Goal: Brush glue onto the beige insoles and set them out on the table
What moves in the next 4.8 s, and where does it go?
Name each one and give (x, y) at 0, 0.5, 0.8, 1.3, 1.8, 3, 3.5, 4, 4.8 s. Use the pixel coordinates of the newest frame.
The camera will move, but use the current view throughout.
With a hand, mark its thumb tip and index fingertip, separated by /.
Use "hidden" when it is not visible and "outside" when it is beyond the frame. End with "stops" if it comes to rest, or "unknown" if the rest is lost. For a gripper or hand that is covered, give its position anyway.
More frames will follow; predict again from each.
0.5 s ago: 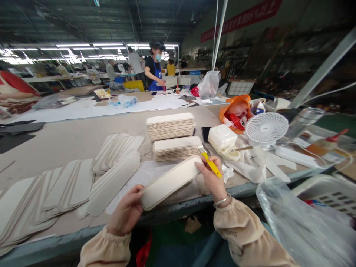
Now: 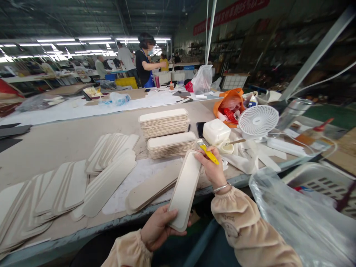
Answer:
yellow glue brush: (209, 154) (207, 153) (208, 153) (210, 153) (211, 152) (204, 137) (188, 156) (170, 176) (167, 172)
white-faced beige insole: (185, 191) (187, 188) (189, 186) (188, 189) (188, 189) (173, 140) stops
left hand: (179, 209)/(186, 209) (180, 211)/(187, 209) (183, 216)/(188, 210) (184, 215)/(189, 210) (183, 213)/(187, 212) (143, 165)/(138, 157) (144, 214)/(136, 185) (143, 208)/(135, 188) (141, 206)/(135, 190)
right hand: (198, 154)/(208, 151) (197, 155)/(208, 152) (198, 154)/(209, 151) (199, 153)/(209, 150) (201, 153)/(210, 150) (198, 136)/(200, 133) unknown

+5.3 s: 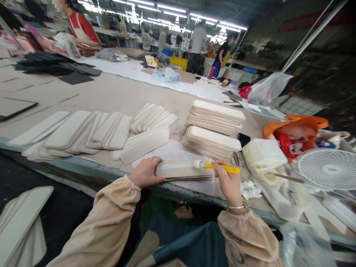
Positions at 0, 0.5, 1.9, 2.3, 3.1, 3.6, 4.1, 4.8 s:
yellow glue brush: (217, 168) (189, 169) (193, 169) (180, 166) (196, 164) (186, 167) (225, 168) (194, 177)
right hand: (215, 164)/(212, 166) (188, 166)/(187, 170) (192, 169)/(189, 169) (180, 162)/(179, 166) (196, 160)/(195, 165) (188, 163)/(186, 167) (222, 164)/(221, 169) (194, 177)/(191, 177)

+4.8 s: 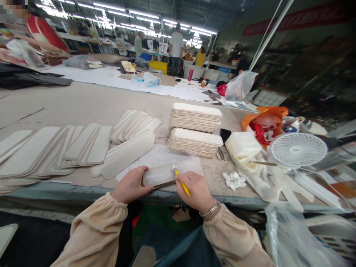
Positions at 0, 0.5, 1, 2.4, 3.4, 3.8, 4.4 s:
yellow glue brush: (181, 180) (184, 177) (192, 179) (183, 167) (189, 172) (211, 161) (216, 161)
left hand: (152, 186)/(150, 170) (152, 185)/(149, 171) (152, 186)/(150, 171) (153, 188)/(149, 170) (153, 191)/(148, 171) (138, 168)/(133, 158) (127, 163)/(124, 159)
right hand: (181, 180)/(178, 181) (184, 178)/(181, 179) (189, 179)/(186, 180) (178, 165)/(178, 168) (188, 169)/(187, 172) (211, 159)/(210, 159) (214, 158)/(213, 159)

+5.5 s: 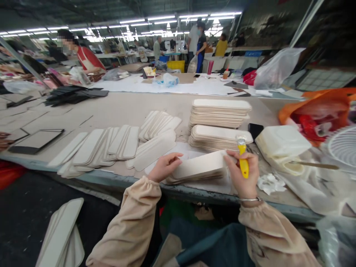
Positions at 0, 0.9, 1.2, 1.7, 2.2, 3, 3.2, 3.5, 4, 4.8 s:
yellow glue brush: (243, 159) (231, 158) (230, 160) (214, 170) (235, 165) (269, 160) (265, 162) (263, 161) stops
white insole piece: (199, 165) (191, 167) (192, 169) (190, 169) (196, 167) (226, 188) (226, 192) stops
beige insole board: hidden hidden hidden hidden (194, 169) (223, 190) (223, 194) (224, 195) stops
left hand: (181, 161)/(183, 157) (171, 171)/(169, 165) (171, 170)/(170, 165) (172, 170)/(169, 165) (172, 168)/(169, 166) (206, 195)/(214, 198) (215, 203)/(220, 208) (217, 206)/(221, 212) (219, 212)/(224, 214) (221, 218)/(224, 215)
right hand: (226, 159)/(240, 158) (217, 160)/(227, 159) (218, 163)/(222, 161) (210, 174)/(209, 176) (225, 167)/(231, 166) (254, 159)/(267, 160) (251, 159)/(262, 161) (247, 161)/(259, 161) stops

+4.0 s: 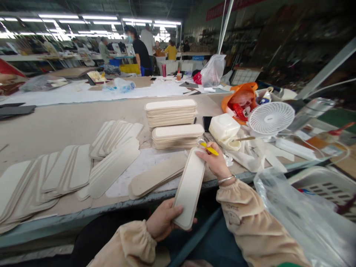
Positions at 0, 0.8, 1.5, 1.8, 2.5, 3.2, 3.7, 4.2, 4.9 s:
yellow glue brush: (209, 148) (210, 147) (211, 148) (219, 132) (209, 121) (257, 151) (254, 140) (252, 138) (250, 140)
white insole piece: (189, 188) (190, 186) (191, 187) (182, 160) (178, 129) stops
beige insole board: (190, 188) (191, 186) (191, 188) (183, 161) (178, 131) stops
left hand: (186, 205)/(192, 204) (188, 210)/(193, 205) (188, 210)/(193, 206) (170, 173)/(167, 176) (158, 127)/(154, 125) (157, 184)/(154, 165) (142, 190)/(139, 171) (140, 189)/(135, 174) (141, 191)/(136, 175)
right hand: (198, 152)/(208, 148) (199, 150)/(208, 147) (201, 149)/(209, 148) (208, 134)/(215, 135) (200, 123)/(205, 122) (253, 146)/(248, 148) (254, 134)/(249, 146) (254, 131)/(247, 145) (251, 134)/(248, 144)

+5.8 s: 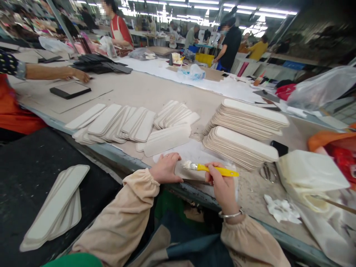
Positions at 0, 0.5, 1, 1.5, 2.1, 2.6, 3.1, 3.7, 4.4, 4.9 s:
yellow glue brush: (211, 169) (205, 167) (249, 176) (253, 177) (202, 172) (219, 179) (257, 184) (262, 184) (269, 187) (283, 189)
left hand: (182, 181)/(181, 161) (181, 180)/(181, 162) (180, 179)/(181, 161) (181, 180)/(181, 162) (181, 181)/(182, 162) (181, 180)/(182, 162) (182, 178)/(181, 161) (182, 178)/(181, 161) (181, 181)/(182, 162) (160, 148)/(156, 142)
right hand: (210, 165)/(207, 167) (205, 164)/(203, 168) (246, 171)/(242, 175) (246, 170)/(243, 173) (200, 168)/(199, 172) (215, 174)/(214, 178) (251, 178)/(248, 184) (261, 179)/(256, 183) (263, 180)/(260, 184) (277, 181)/(273, 182)

